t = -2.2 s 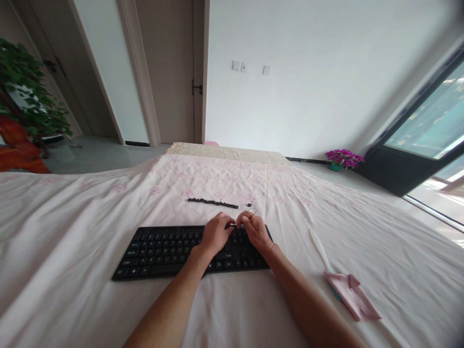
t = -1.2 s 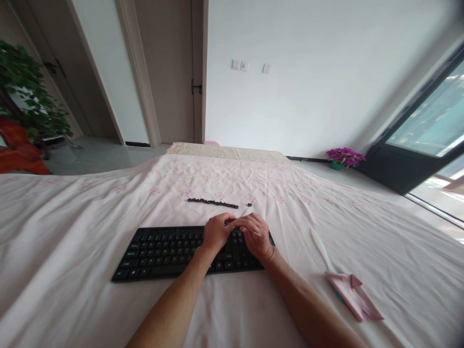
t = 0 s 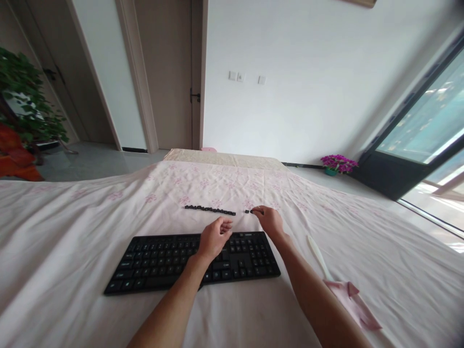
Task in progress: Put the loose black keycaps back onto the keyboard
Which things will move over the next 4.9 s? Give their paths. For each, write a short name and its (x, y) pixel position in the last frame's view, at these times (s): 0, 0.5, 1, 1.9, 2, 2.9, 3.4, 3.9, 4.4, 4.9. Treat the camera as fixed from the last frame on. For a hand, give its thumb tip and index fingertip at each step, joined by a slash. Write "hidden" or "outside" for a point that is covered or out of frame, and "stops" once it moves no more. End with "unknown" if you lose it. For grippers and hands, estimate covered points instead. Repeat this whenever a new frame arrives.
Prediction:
black keycap: hidden hidden hidden hidden hidden hidden hidden (243, 225) (258, 213) (256, 215)
left hand: (230, 232)/(232, 223) (228, 233)/(233, 226) (229, 233)/(233, 228) (233, 234)/(234, 233) (232, 235)/(235, 232) (244, 235)/(242, 236) (237, 231)/(239, 218) (239, 229)/(235, 215) (234, 228)/(236, 215) (226, 235)/(232, 230)
right hand: (253, 212)/(252, 212) (254, 212)/(252, 211) (257, 206)/(249, 213) (234, 233)/(234, 238) (236, 231)/(235, 238) (248, 223)/(244, 234) (245, 223)/(240, 220) (241, 227)/(239, 228) (261, 213)/(258, 213) (264, 204)/(259, 213)

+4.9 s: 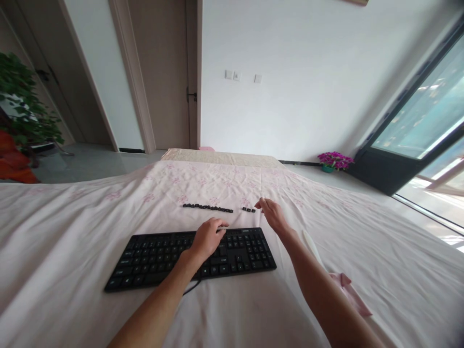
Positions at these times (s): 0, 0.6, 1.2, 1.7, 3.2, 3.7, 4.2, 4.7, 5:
left hand: (223, 231)/(230, 227) (223, 238)/(227, 234) (226, 241)/(228, 237) (228, 239)/(230, 234) (222, 236)/(227, 230) (223, 236)/(228, 231) (224, 237)/(229, 231) (225, 237)/(229, 232) (230, 241)/(231, 236)
right hand: (261, 201)/(256, 209) (232, 224)/(229, 232) (231, 227)/(227, 236) (239, 228)/(234, 238) (253, 213)/(251, 213) (249, 208)/(248, 211) (244, 213)/(237, 217) (232, 230)/(231, 236) (234, 227)/(231, 237)

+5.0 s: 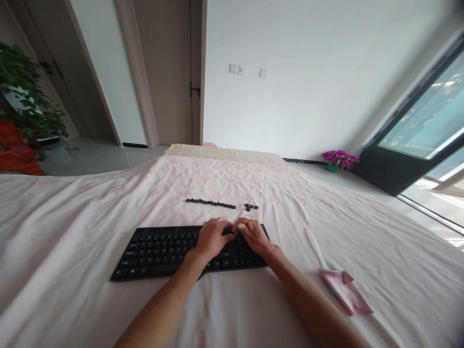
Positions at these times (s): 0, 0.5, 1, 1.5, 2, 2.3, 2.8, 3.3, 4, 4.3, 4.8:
left hand: (233, 237)/(234, 231) (239, 230)/(236, 231) (234, 227)/(233, 225) (231, 230)/(235, 223) stops
right hand: (238, 223)/(235, 233) (245, 228)/(238, 234) (242, 225)/(237, 224) (258, 210)/(256, 210) (262, 207)/(260, 206) (260, 206)/(258, 205) (260, 203)/(259, 201) (257, 202)/(255, 202) (251, 202)/(249, 203) (253, 199)/(251, 200) (255, 209)/(254, 207)

